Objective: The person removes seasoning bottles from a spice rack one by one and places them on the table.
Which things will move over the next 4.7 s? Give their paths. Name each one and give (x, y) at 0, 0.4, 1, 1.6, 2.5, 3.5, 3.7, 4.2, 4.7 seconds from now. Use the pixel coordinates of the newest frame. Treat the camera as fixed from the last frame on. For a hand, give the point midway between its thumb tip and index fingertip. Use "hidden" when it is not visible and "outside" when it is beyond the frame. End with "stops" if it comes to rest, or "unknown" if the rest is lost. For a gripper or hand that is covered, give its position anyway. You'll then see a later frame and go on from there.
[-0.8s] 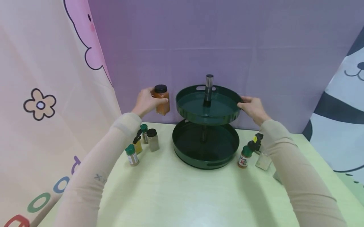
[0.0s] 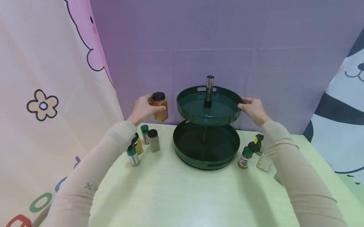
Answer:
orange spice jar with black lid: (160, 107) (158, 112) (156, 119) (153, 125) (153, 135) (153, 146) (153, 147) (155, 150) hidden
left hand: (163, 104) (162, 109) (159, 116) (157, 121) (155, 130) (154, 140) (155, 142) (156, 145) unknown

